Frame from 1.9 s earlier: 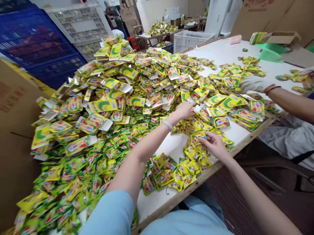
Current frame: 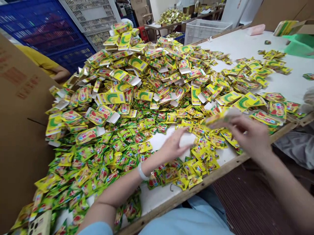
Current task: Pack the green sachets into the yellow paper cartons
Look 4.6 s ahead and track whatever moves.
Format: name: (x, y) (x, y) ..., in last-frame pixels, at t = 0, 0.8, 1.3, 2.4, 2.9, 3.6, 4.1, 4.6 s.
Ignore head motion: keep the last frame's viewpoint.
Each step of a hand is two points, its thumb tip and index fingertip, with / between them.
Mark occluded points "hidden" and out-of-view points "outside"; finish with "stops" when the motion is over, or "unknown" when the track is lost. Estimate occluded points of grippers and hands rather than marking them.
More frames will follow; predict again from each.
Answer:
yellow paper carton: (220, 119) (266, 120) (266, 120) (266, 120) (266, 120) (266, 120) hidden hidden
small stack of sachets: hidden (173, 130) (189, 131) (191, 141) (183, 141) hidden hidden hidden
yellow paper carton: hidden hidden hidden (171, 128) (178, 146) (186, 151) (266, 93) (260, 91)
left hand: (192, 145)/(190, 128) (169, 132)/(170, 130) (187, 128)/(190, 132) (181, 131)/(182, 126) (187, 161)/(186, 132) (195, 166)/(190, 136) (193, 162)/(194, 143) (191, 158)/(192, 143)
right hand: (225, 123)/(224, 124) (175, 132)/(183, 129) (191, 131)/(189, 129) (193, 142)/(192, 140) (187, 146)/(181, 147) (190, 160)/(186, 162) (257, 101)/(250, 88) (266, 97)/(261, 96)

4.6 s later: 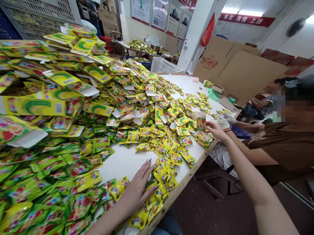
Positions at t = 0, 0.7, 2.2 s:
right hand: (204, 125)/(202, 124) (188, 126)/(184, 119) (194, 122)/(196, 112)

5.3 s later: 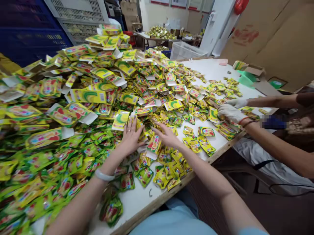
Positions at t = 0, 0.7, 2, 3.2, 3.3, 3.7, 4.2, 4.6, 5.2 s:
yellow paper carton: hidden (134, 137) (134, 137) (122, 130) (129, 142) (151, 176) (159, 182) (185, 158) (214, 130)
small stack of sachets: hidden hidden (176, 150) (178, 154) (180, 146) (160, 165) hidden hidden hidden
left hand: (144, 140)/(145, 127) (159, 157)/(160, 153) (153, 155)/(151, 159) (135, 133)/(132, 131) (142, 145)/(140, 141) (165, 187)/(165, 168) (173, 200)/(172, 170) (164, 162)/(158, 155) (144, 157)/(143, 153)

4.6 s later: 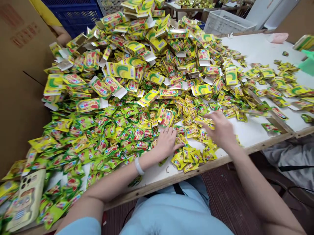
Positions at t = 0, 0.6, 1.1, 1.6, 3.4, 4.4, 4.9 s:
yellow paper carton: (213, 142) (255, 119) stops
small stack of sachets: hidden (183, 133) (173, 136) (198, 135) hidden hidden hidden
long yellow paper carton: hidden hidden hidden hidden (185, 161) (177, 133) (180, 134)
yellow paper carton: (167, 119) (167, 119) (167, 119) (166, 122) (153, 112) stops
left hand: (182, 143)/(177, 135) (165, 134)/(164, 130) (174, 141)/(175, 139) (165, 121)/(174, 123) (180, 155)/(186, 153) (173, 130)/(186, 127) (187, 133)/(191, 128)
right hand: (203, 121)/(208, 118) (183, 136)/(186, 133) (176, 139)/(179, 127) (200, 137)/(195, 133) (201, 166)/(192, 159) (186, 151)/(182, 153) (183, 147)/(198, 127)

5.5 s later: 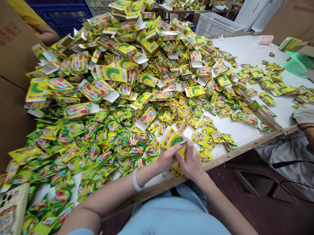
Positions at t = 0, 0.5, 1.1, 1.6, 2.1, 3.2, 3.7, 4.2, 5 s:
long yellow paper carton: (174, 142) (262, 115) (258, 111) stops
yellow paper carton: (147, 118) (147, 118) (147, 118) (147, 118) (147, 118) (147, 118) (147, 118) (144, 118) (146, 138)
small stack of sachets: hidden hidden hidden hidden hidden (163, 150) (159, 159) (175, 150) (164, 149)
left hand: (184, 144)/(190, 133) (174, 170)/(178, 145) (151, 164)/(141, 144) (135, 156)/(131, 142) (141, 155)/(141, 142) (156, 151)/(151, 145) (155, 156)/(150, 150) (150, 130)/(144, 121) (159, 138)/(161, 131)
right hand: (175, 154)/(181, 137) (260, 120)/(268, 121) (206, 117)/(208, 111) (189, 119)/(193, 113) (209, 103)/(214, 100) (175, 149)/(176, 148) (161, 151)/(163, 154) (173, 154)/(172, 154) (171, 148)/(170, 149)

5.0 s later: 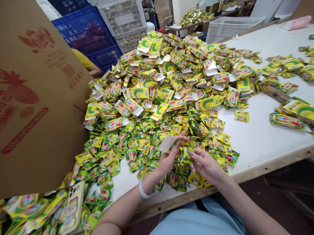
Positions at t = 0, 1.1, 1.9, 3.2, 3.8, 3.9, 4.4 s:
yellow paper carton: (170, 144) (202, 159) (267, 124) stops
small stack of sachets: hidden hidden (183, 130) (213, 135) (197, 155) hidden hidden
yellow paper carton: (177, 104) (177, 104) (177, 104) (183, 144) (191, 158) (194, 160) (274, 122)
left hand: (181, 144)/(182, 138) (210, 178)/(205, 145) (175, 128)/(177, 129) (192, 153)/(189, 144) (201, 172)/(193, 138) (202, 175)/(195, 139) (195, 126)/(197, 118)
right hand: (194, 154)/(193, 155) (218, 164)/(211, 166) (191, 134)/(192, 139) (205, 141)/(204, 135) (202, 160)/(198, 161) (206, 163)/(202, 170) (265, 122)/(272, 118)

